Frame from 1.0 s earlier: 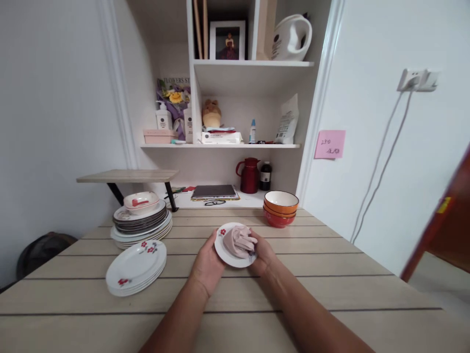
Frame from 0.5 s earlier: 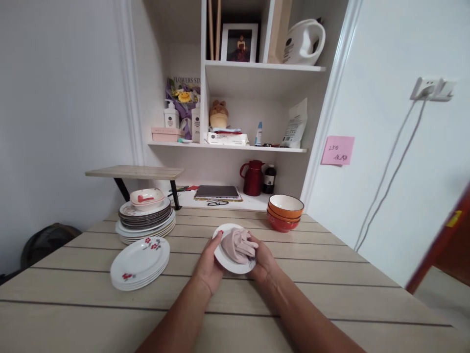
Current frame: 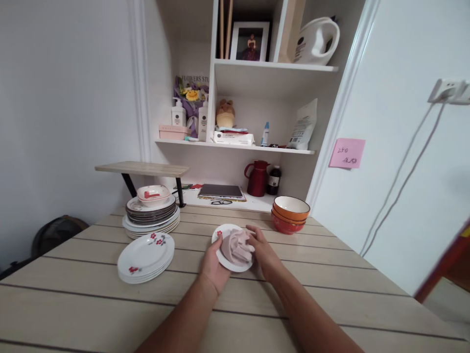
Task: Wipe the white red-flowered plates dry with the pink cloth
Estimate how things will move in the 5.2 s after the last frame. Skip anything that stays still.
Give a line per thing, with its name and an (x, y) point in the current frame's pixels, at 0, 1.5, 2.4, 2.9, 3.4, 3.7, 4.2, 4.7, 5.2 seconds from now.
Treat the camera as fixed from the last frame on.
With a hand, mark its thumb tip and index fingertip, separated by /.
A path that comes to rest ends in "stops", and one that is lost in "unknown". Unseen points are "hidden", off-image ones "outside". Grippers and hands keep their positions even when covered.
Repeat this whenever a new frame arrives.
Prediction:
pink cloth: (238, 247) (244, 235) (227, 252) (234, 255) (230, 249) (244, 241) (232, 245) (240, 266) (249, 244)
left hand: (226, 235)/(234, 231) (227, 233)/(241, 234) (216, 228)/(237, 233) (215, 227)/(231, 229) (219, 228)/(238, 233) (222, 230)/(237, 232) (221, 229)/(241, 235) (222, 230)/(239, 235) (226, 233)/(235, 234)
right hand: (246, 232)/(245, 227) (246, 241)/(241, 223) (238, 259)/(222, 247) (250, 260)/(229, 255) (235, 254)/(225, 240) (249, 248)/(243, 236) (236, 253)/(228, 239) (242, 274)/(235, 258) (250, 251)/(248, 240)

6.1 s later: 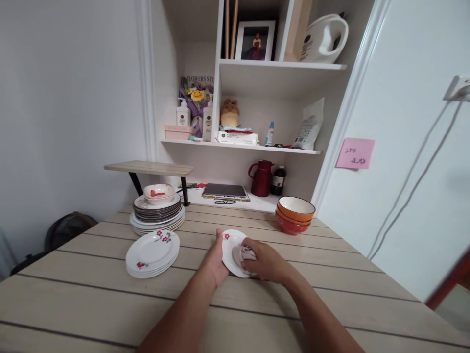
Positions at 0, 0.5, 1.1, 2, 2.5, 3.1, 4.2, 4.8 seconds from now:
pink cloth: (244, 255) (248, 242) (241, 238) (247, 250) (236, 243) (232, 252) (245, 257) (241, 249)
right hand: (247, 265)/(241, 252) (249, 250)/(248, 239) (243, 247)/(240, 235) (249, 259)/(248, 249) (237, 253)/(234, 241) (235, 262)/(228, 246) (250, 271)/(243, 255) (245, 259)/(239, 245)

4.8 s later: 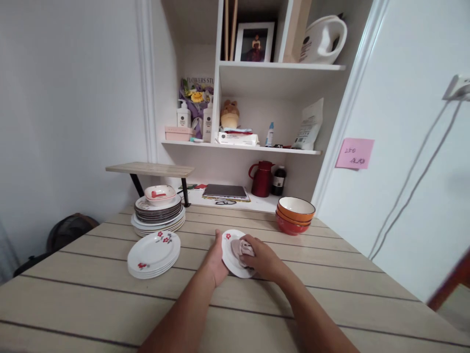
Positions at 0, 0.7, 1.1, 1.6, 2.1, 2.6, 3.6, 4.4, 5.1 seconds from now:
pink cloth: (242, 250) (248, 242) (242, 257) (247, 241) (235, 237) (235, 257) (240, 238) stops
right hand: (246, 260)/(240, 245) (251, 255)/(246, 241) (246, 271)/(239, 253) (249, 249)/(248, 239) (236, 246)/(235, 233) (238, 267)/(230, 247) (240, 244)/(238, 233) (242, 244)/(243, 234) (243, 246)/(245, 238)

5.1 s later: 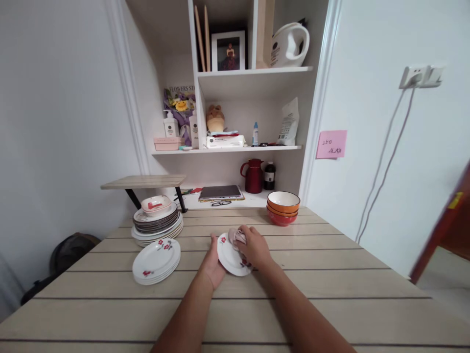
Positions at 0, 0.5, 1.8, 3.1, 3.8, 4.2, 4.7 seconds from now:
white plate with red flowers: (234, 254) (234, 255) (229, 250) (228, 251) (247, 219) stops
pink cloth: (236, 236) (230, 254) (234, 252) (229, 257) (247, 221) (249, 217) (238, 213)
left hand: (216, 234)/(235, 234) (215, 233)/(237, 236) (224, 240)/(219, 234) (199, 241)/(200, 231) (220, 241)/(225, 242) (238, 248)/(245, 251) (239, 249)/(247, 248)
right hand: (237, 244)/(238, 236) (230, 263)/(227, 251) (238, 260)/(228, 246) (227, 275)/(223, 251) (245, 228)/(240, 219) (246, 224)/(241, 216) (238, 216)/(237, 214)

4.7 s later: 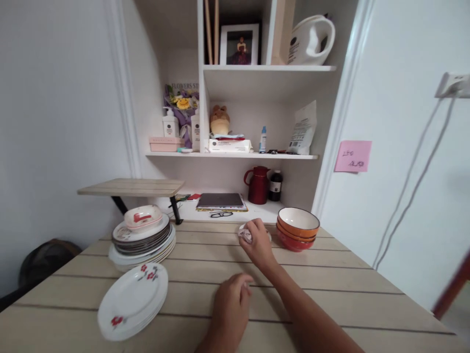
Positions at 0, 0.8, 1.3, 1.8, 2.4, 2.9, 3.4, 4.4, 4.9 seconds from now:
pink cloth: (245, 233) (198, 301) (185, 303) (208, 290) (205, 292) (221, 296) (272, 311) (247, 271) (241, 276)
white plate with red flowers: (133, 297) (133, 297) (140, 298) (166, 284) (168, 281) (189, 278) (245, 266) (244, 280) (238, 277)
stack of white red-flowered plates: (134, 302) (134, 302) (142, 305) (168, 291) (165, 287) stops
left hand: (245, 286)/(255, 284) (104, 316)/(100, 296) (120, 334)/(118, 305) (148, 319)/(140, 292) (146, 320)/(141, 292) (138, 315)/(135, 292) (213, 267)/(224, 256) (240, 264)/(247, 257) (232, 262)/(242, 259)
right hand: (244, 238)/(243, 235) (176, 277)/(182, 282) (165, 285)/(172, 283) (196, 269)/(199, 267) (189, 273)/(194, 264) (205, 274)/(209, 265) (259, 270)/(259, 257) (252, 260)/(252, 255) (253, 291)/(238, 270)

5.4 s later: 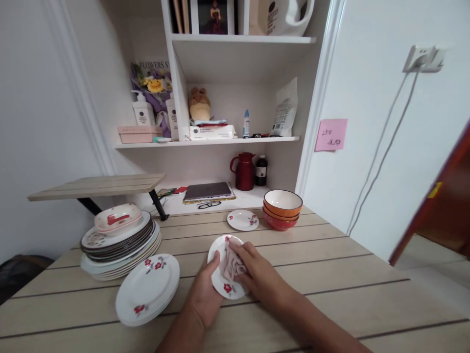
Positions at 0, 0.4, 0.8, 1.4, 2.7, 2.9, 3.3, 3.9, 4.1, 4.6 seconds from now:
pink cloth: (233, 262) (228, 279) (238, 263) (234, 244) (241, 253) (255, 277) (235, 252) (223, 267) (244, 259) (230, 282)
left hand: (225, 251)/(234, 245) (217, 248)/(235, 248) (207, 248)/(230, 244) (212, 246)/(235, 242) (208, 248)/(232, 243) (209, 247)/(235, 244) (212, 247)/(234, 242) (211, 247)/(235, 244) (211, 248)/(231, 241) (224, 251)/(233, 245)
right hand: (243, 278)/(229, 245) (240, 283)/(224, 267) (242, 260)/(238, 256) (235, 253)/(227, 240) (243, 256)/(239, 247) (255, 279)/(246, 269) (234, 258)/(229, 248) (230, 276)/(219, 266) (244, 260)/(238, 251) (234, 283)/(223, 271)

